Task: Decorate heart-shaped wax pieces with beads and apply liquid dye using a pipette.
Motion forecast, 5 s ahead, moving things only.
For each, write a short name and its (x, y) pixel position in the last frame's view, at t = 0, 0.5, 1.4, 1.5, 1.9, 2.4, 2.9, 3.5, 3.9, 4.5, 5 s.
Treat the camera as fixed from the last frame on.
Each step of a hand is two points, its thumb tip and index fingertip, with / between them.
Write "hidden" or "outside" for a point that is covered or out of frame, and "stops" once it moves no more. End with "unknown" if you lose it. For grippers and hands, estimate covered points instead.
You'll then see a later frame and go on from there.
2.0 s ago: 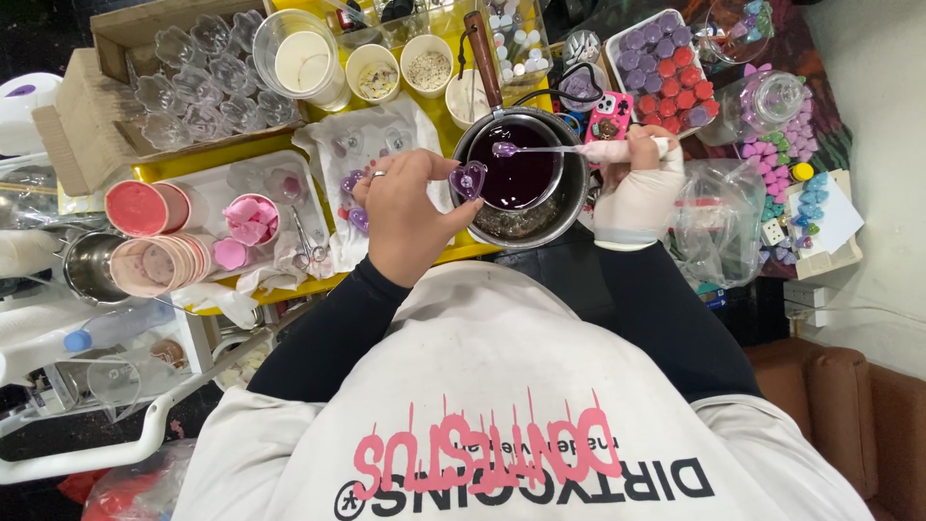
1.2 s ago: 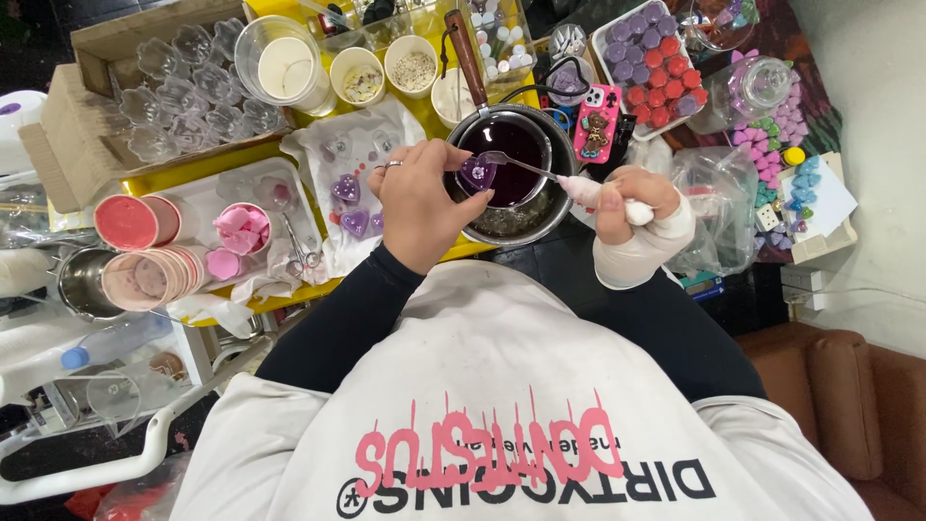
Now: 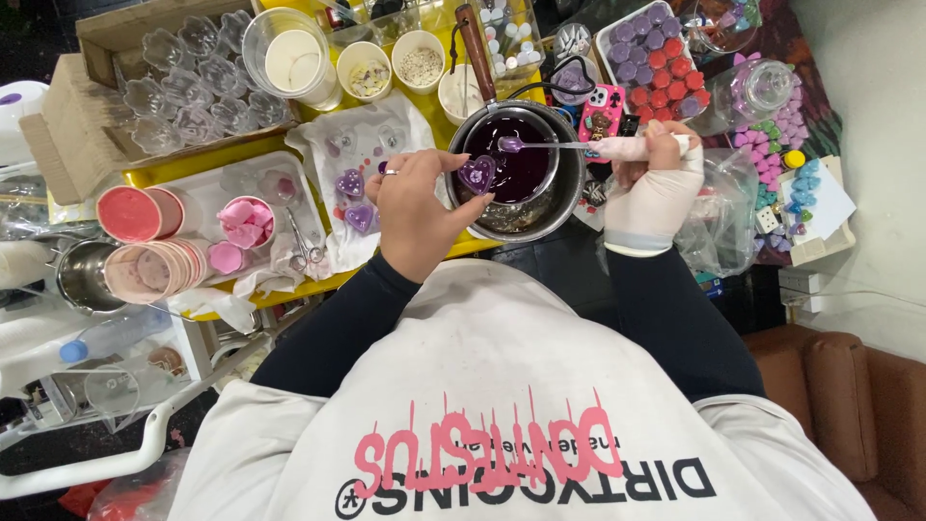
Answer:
clear heart-shaped mold with purple wax: (477, 174) (500, 172) (474, 167) (475, 166) (476, 170) (495, 167) (497, 167) (494, 168) (488, 171) (476, 175) (507, 172)
long metal spoon with pink-white wrapped handle: (596, 146) (600, 177) (577, 149) (570, 151) (585, 144) (600, 158) (582, 194) (585, 189) (588, 154) (582, 147) (616, 159)
left hand: (486, 201)/(460, 167) (512, 197)/(487, 162) (484, 193)/(460, 161) (485, 195)/(460, 161) (488, 195)/(463, 166) (503, 191)/(482, 159) (505, 193)/(483, 158) (502, 192)/(480, 157) (497, 197)/(475, 166) (486, 201)/(464, 170) (514, 198)/(494, 164)
right hand: (658, 128)/(658, 125) (656, 174)/(660, 172) (618, 135)/(624, 137) (612, 135)/(614, 134) (637, 127)/(640, 128) (663, 139)/(664, 139) (617, 204)/(632, 209) (632, 198)/(639, 201) (627, 141)/(629, 143) (634, 125)/(638, 130) (685, 139)/(682, 141)

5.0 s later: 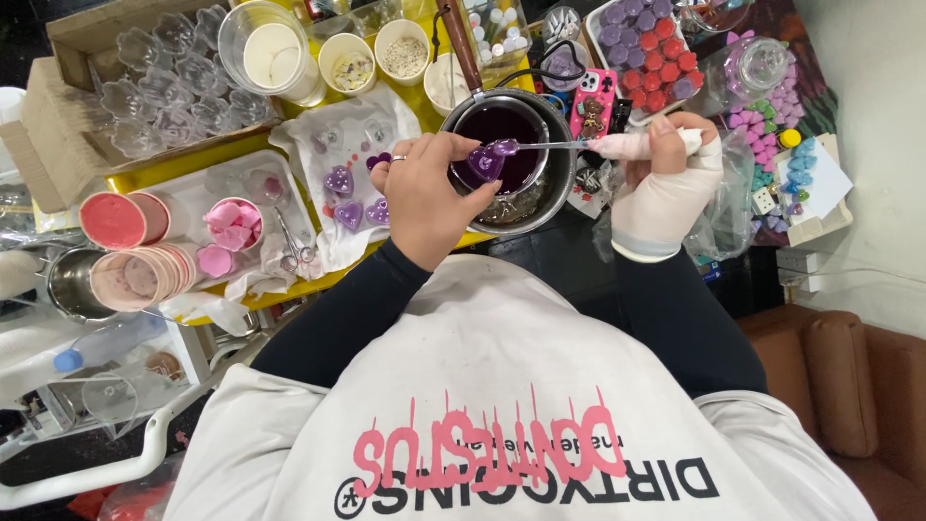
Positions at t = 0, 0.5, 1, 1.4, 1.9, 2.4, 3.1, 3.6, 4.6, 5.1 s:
clear heart-shaped mold with purple wax: (486, 162) (487, 161) (467, 161) (446, 167) (465, 172) (481, 165) (472, 166) (462, 168) (463, 161) (473, 159)
long metal spoon with pink-white wrapped handle: (596, 145) (580, 184) (591, 136) (551, 142) (578, 137) (581, 169) (566, 181) (567, 133) (579, 137) (575, 165)
left hand: (494, 188)/(472, 154) (496, 186)/(471, 152) (478, 187)/(453, 156) (457, 192)/(431, 165) (474, 201)/(451, 166) (488, 194)/(467, 157) (482, 192)/(459, 157) (472, 197)/(448, 164) (473, 188)/(448, 154) (485, 186)/(458, 151)
right hand: (664, 123)/(662, 125) (626, 191)/(635, 195) (647, 125)/(647, 124) (594, 123)/(599, 123) (639, 113)/(640, 115) (638, 165)/(644, 165) (615, 185)/(623, 184) (605, 119)/(609, 122) (641, 114)/(646, 113) (629, 163)/(635, 160)

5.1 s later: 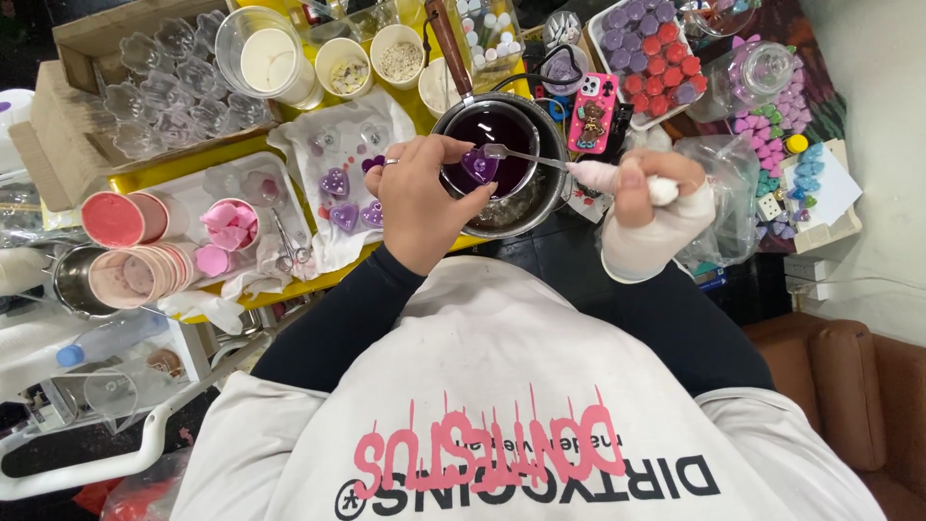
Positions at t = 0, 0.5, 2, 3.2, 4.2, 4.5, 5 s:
clear heart-shaped mold with purple wax: (479, 164) (480, 164) (481, 170) (463, 176) (492, 169) (491, 170) (482, 170)
long metal spoon with pink-white wrapped handle: (579, 171) (588, 160) (588, 161) (562, 144) (594, 157) (587, 181) (611, 149)
left hand: (490, 190)/(464, 156) (490, 190)/(463, 156) (489, 197)/(466, 161) (474, 202)/(450, 173) (501, 197)/(475, 165) (501, 194)/(475, 162) (493, 196)/(466, 164)
right hand: (632, 170)/(639, 167) (653, 150)/(652, 146) (654, 143)/(656, 143) (600, 128)/(601, 131) (661, 138)/(663, 140) (634, 190)/(647, 185) (685, 140)/(687, 131)

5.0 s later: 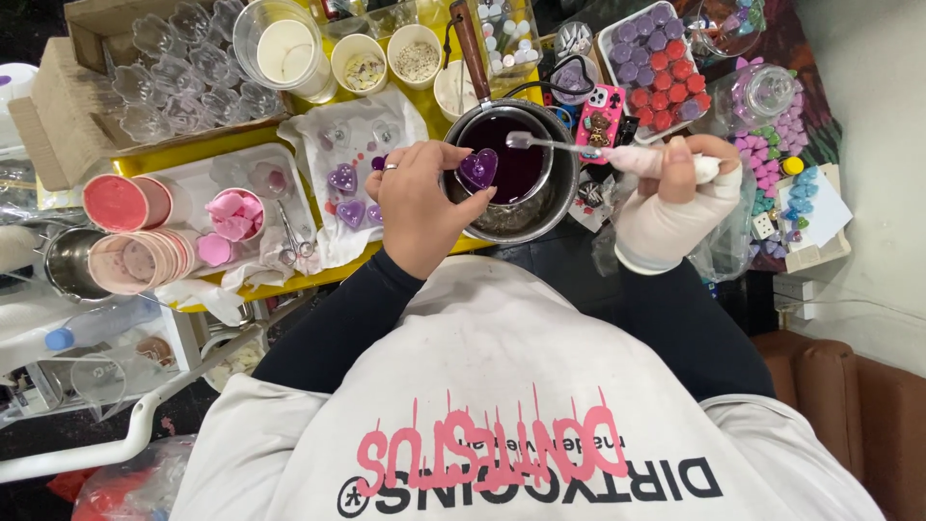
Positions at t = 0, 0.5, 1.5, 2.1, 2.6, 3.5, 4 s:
long metal spoon with pink-white wrapped handle: (608, 153) (565, 153) (588, 179) (607, 162) (569, 152) (608, 169) (581, 197)
left hand: (489, 195)/(463, 161) (480, 200)/(454, 166) (493, 198)/(469, 160) (487, 198)/(465, 162) (480, 206)/(457, 174) (503, 195)/(483, 160) (499, 198)/(480, 161)
right hand: (680, 147)/(683, 139) (605, 133)/(608, 139) (651, 173)/(654, 167) (679, 156)/(679, 152) (611, 136)/(613, 139) (673, 154)/(676, 152) (625, 210)/(638, 212)

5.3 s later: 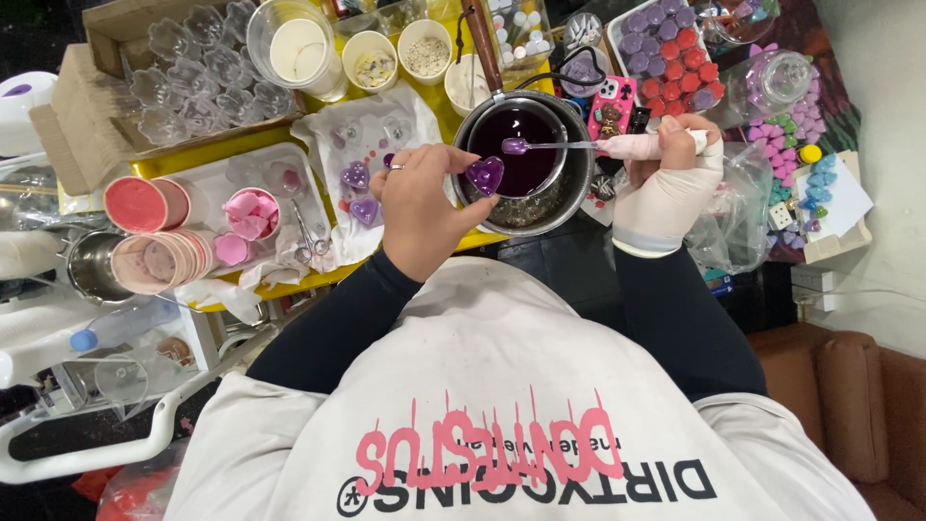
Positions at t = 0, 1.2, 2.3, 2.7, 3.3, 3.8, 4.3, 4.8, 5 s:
long metal spoon with pink-white wrapped handle: (603, 145) (619, 149) (601, 158) (593, 192) (600, 159) (571, 151) (598, 148) (592, 186) (582, 206)
right hand: (674, 125)/(674, 122) (680, 138)/(683, 136) (669, 136)/(671, 137) (642, 199)/(653, 198) (651, 152)/(649, 150) (621, 132)/(622, 133) (664, 127)/(665, 124) (644, 194)/(655, 185) (625, 221)/(639, 224)

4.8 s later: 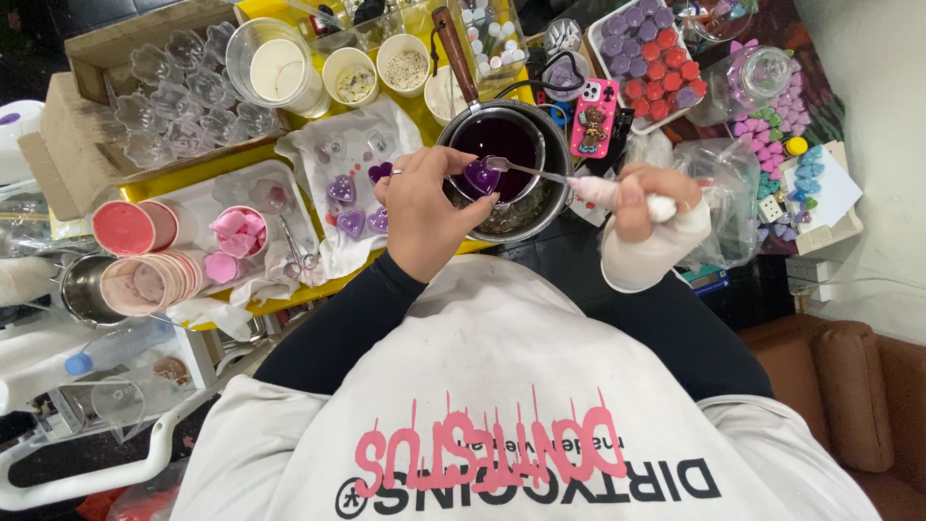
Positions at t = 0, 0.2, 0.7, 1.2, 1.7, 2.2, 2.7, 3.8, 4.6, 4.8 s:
clear heart-shaped mold with purple wax: (482, 175) (482, 177) (475, 178) (469, 181) (474, 179) (482, 180) (488, 183) (480, 183) (468, 184) (467, 186)
long metal spoon with pink-white wrapped handle: (579, 184) (570, 205) (590, 146) (561, 146) (589, 150) (581, 194) (602, 173) (594, 143) (560, 209) (557, 199)
right hand: (630, 189)/(640, 181) (612, 218)/(626, 220) (649, 134)/(646, 136) (608, 124)/(610, 123) (653, 129)/(656, 129) (630, 200)/(638, 190) (673, 167)/(677, 161) (655, 121)/(655, 120) (605, 219)/(615, 221) (602, 205)/(617, 203)

